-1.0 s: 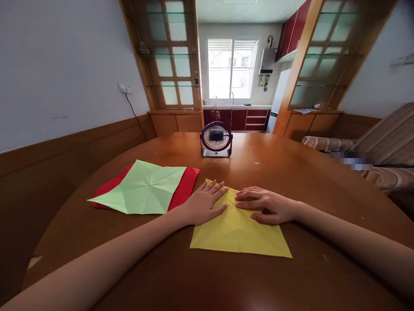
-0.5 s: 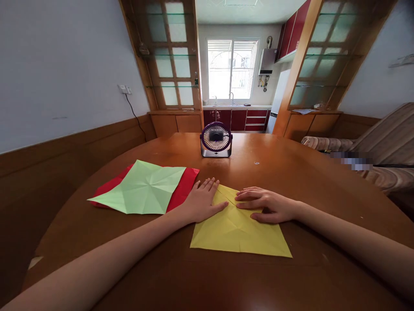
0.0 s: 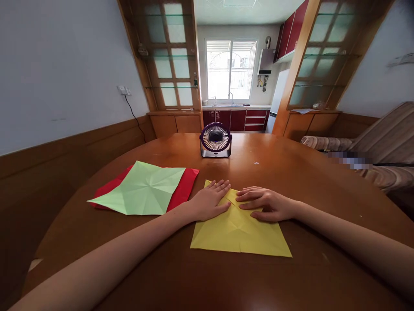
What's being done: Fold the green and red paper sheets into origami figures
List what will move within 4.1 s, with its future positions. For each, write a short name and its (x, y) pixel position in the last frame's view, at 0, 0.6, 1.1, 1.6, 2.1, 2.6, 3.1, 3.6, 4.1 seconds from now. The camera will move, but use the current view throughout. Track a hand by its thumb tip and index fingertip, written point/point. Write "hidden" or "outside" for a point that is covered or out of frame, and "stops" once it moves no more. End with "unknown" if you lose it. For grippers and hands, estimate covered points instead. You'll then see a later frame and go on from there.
left hand: (232, 204)/(232, 185) (221, 195)/(224, 185) (217, 193)/(216, 182) (219, 194)/(216, 181) (236, 208)/(240, 191) (233, 211)/(240, 193) (233, 213)/(240, 194) (221, 202)/(227, 186) (213, 194)/(215, 181)
right hand: (254, 218)/(238, 209) (254, 217)/(239, 209) (254, 217)/(239, 209) (254, 217)/(238, 210) (255, 219)/(241, 211) (256, 222)/(247, 216) (257, 223)/(248, 216) (257, 223)/(248, 216) (258, 223)/(241, 201)

